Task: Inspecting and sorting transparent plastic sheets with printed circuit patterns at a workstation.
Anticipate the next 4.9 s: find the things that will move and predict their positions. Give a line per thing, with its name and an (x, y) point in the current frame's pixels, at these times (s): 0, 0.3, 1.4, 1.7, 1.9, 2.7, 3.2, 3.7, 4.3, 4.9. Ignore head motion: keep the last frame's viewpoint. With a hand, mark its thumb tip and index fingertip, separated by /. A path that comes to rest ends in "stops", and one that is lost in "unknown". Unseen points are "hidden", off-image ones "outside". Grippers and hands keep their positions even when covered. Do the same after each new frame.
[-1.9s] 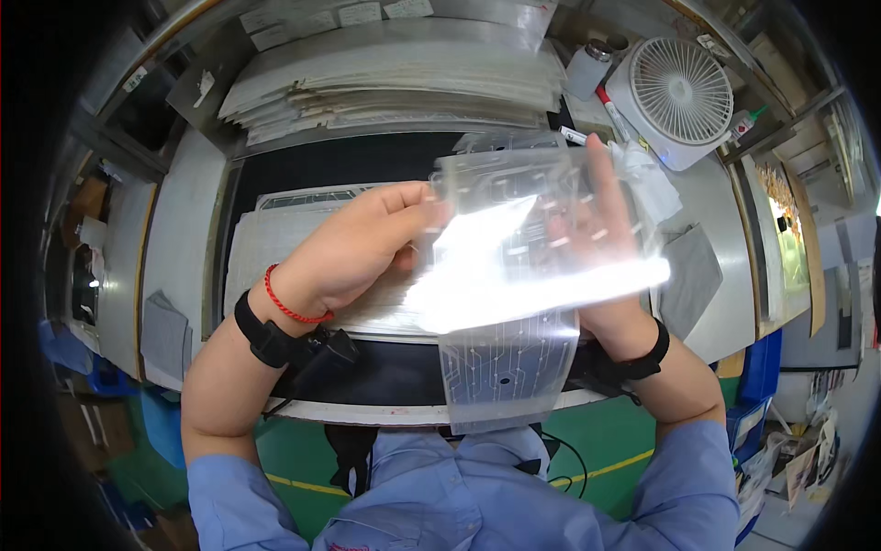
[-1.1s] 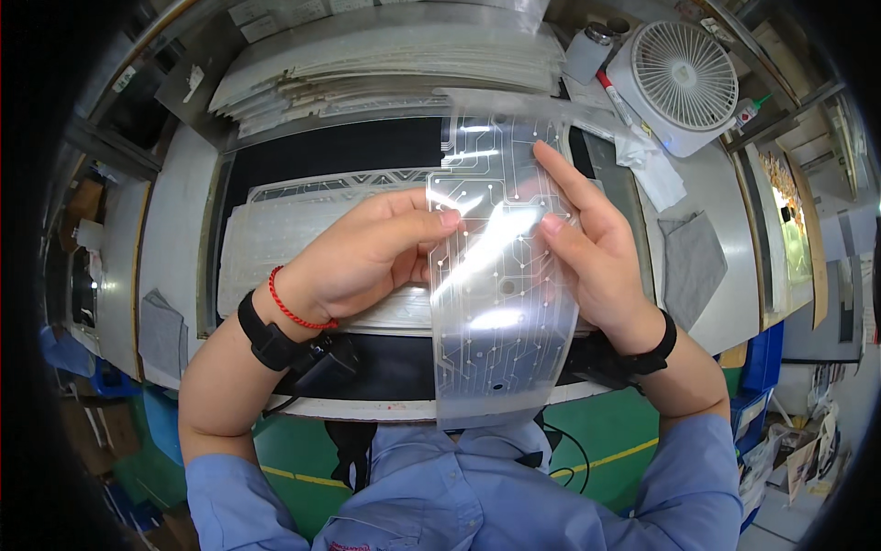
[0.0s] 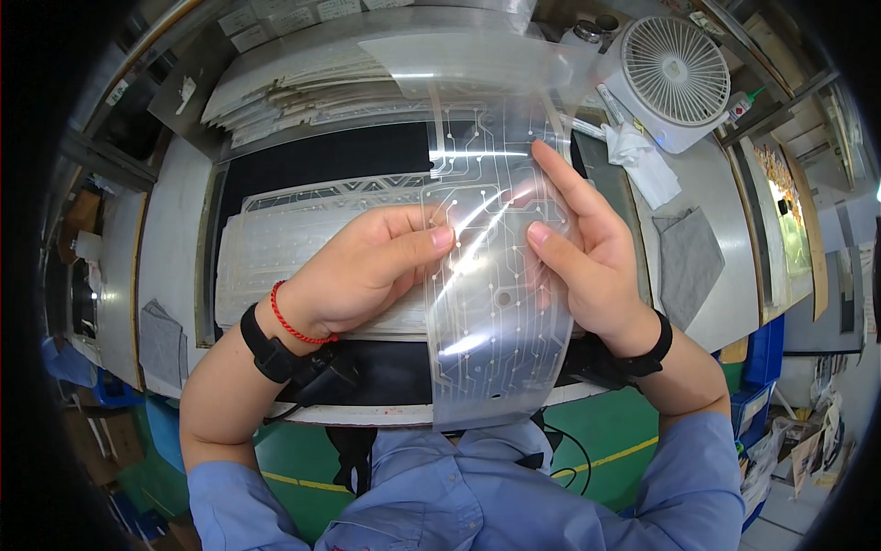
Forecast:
transparent circuit sheet: (498, 241) (498, 238) (499, 234) (505, 232) (504, 232) (506, 237) (506, 234) (464, 231) (480, 239) (495, 243)
left hand: (450, 228)/(479, 242) (446, 228)/(473, 242) (448, 227)/(482, 243) (376, 168)/(394, 163) (345, 166)/(350, 190) (408, 188)/(432, 217) (457, 227)/(459, 220) (378, 152)/(417, 166) (411, 183)/(425, 160) (429, 207)/(436, 220)
right hand: (537, 233)/(534, 157) (536, 229)/(539, 150) (537, 232)/(542, 144) (543, 219)/(547, 143) (543, 219)/(547, 143) (545, 212)/(549, 142) (549, 210)/(578, 127) (545, 220)/(532, 189) (550, 218)/(534, 164) (531, 223)/(525, 172)

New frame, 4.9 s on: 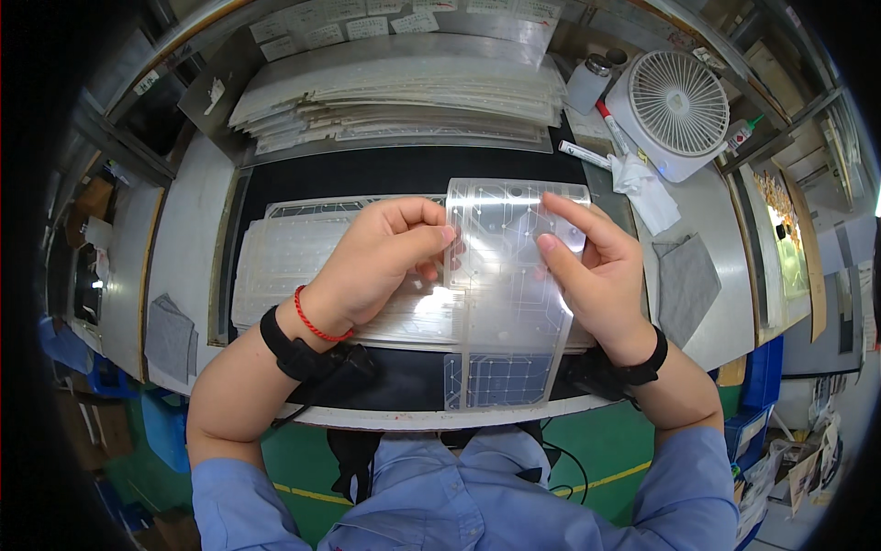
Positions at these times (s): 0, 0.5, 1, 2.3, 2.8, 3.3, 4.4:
transparent circuit sheet: (509, 262) (510, 262) (509, 262) (509, 262) (510, 262) (504, 266) (544, 241)
left hand: (451, 226)/(456, 238) (451, 239)/(455, 245) (450, 238)/(455, 245) (450, 235)/(451, 244) (438, 215)/(446, 223) (433, 182)/(475, 201) (453, 249)/(488, 260)
right hand: (542, 245)/(539, 199) (540, 248)/(536, 201) (538, 247)/(536, 200) (541, 240)/(537, 195) (541, 240)/(537, 193) (536, 255)/(530, 192) (596, 193)/(591, 162)

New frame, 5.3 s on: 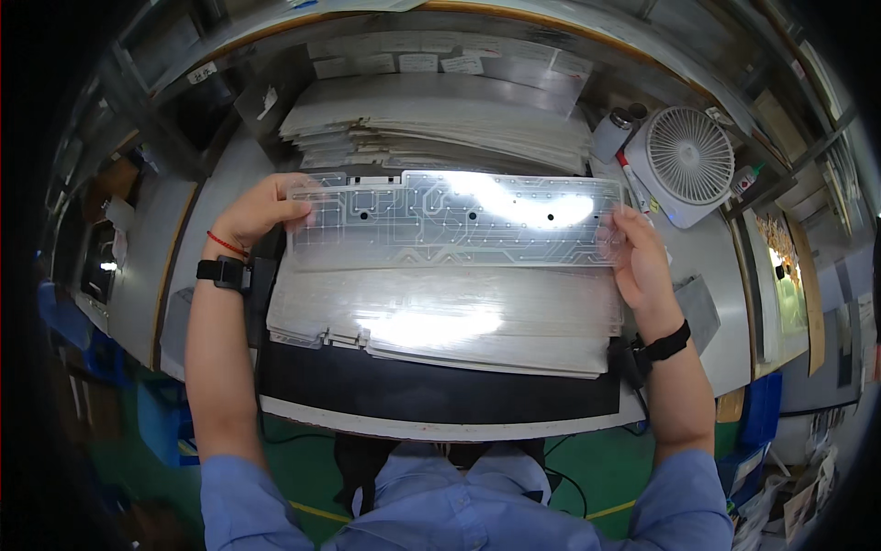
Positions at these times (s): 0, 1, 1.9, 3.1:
transparent circuit sheet: (454, 220) (451, 184) (444, 110) (444, 110)
transparent circuit sheet: (447, 296) (447, 296) (447, 296) (452, 273)
left hand: (316, 211)/(323, 207) (282, 153)/(296, 150) (276, 151)/(290, 145) (416, 277)/(424, 269)
right hand: (622, 213)/(612, 210) (623, 213)/(629, 186) (593, 244)/(592, 228) (567, 267)/(567, 254)

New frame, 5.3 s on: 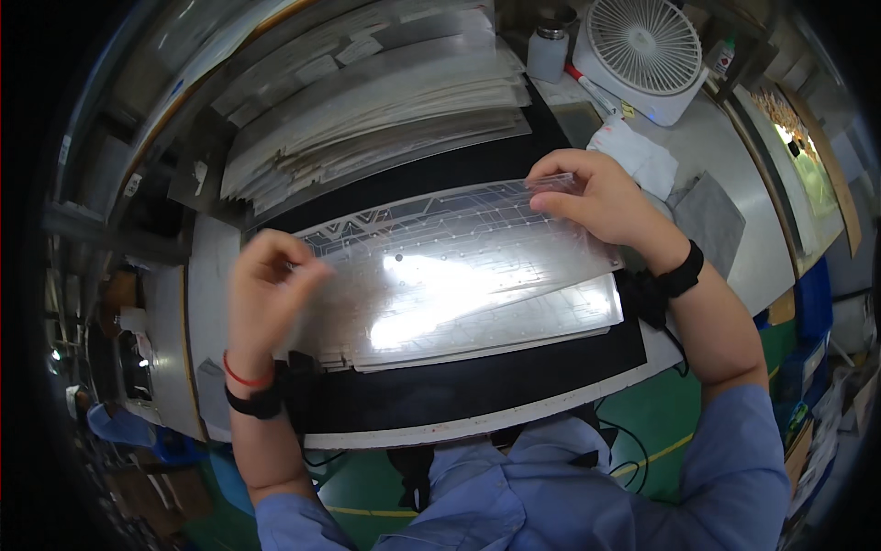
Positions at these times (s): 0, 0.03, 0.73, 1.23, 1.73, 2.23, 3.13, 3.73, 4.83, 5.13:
transparent circuit sheet: (447, 255) (446, 253) (406, 217) (385, 170) (389, 164) (399, 170) (387, 160) (350, 99) stops
transparent circuit sheet: hidden hidden hidden (435, 277) (435, 277) (435, 277) (435, 277) (435, 277) (413, 223) (410, 202)
left hand: (319, 269)/(318, 268) (301, 258)/(299, 260) (236, 212)/(265, 216) (237, 218)/(249, 211) (234, 216)/(249, 205) (237, 225)/(244, 210) (234, 218)/(244, 212) (210, 214)/(227, 193) (256, 225)/(267, 227) (261, 229)/(273, 230)
right hand: (536, 209)/(532, 193) (537, 207)/(533, 191) (555, 174)/(553, 162) (572, 134)/(559, 136) (580, 131)/(570, 136) (590, 130)/(574, 115) (581, 131)/(577, 139) (555, 166)/(550, 162) (560, 158)/(555, 155) (562, 151)/(557, 148)

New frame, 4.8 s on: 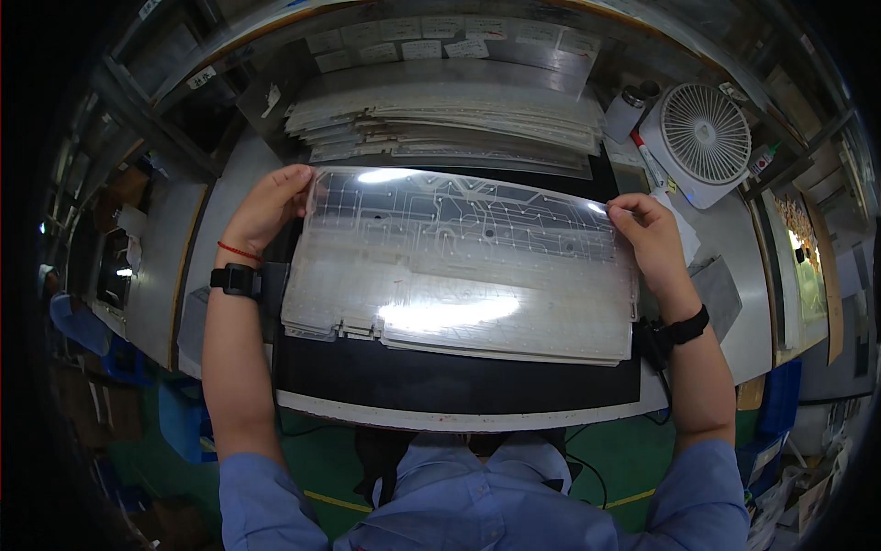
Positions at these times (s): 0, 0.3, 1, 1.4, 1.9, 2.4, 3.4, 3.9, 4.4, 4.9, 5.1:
transparent circuit sheet: (461, 223) (465, 203) (468, 173) (468, 168) (469, 192) (466, 187) (462, 187) (458, 189) stops
left hand: (311, 171)/(320, 178) (314, 177)/(324, 183) (298, 161)/(310, 166) (296, 164)/(309, 166) (297, 170)/(313, 161) (301, 167)/(312, 164) (297, 169)/(305, 164) stops
right hand: (612, 210)/(608, 206) (615, 204)/(610, 200) (635, 192)/(624, 194) (643, 192)/(629, 197) (632, 197)/(629, 183) (633, 192)/(625, 186) (631, 200)/(628, 187) (632, 198)/(629, 186) (614, 213)/(613, 195) (612, 218)/(615, 185) (612, 218)/(616, 182)

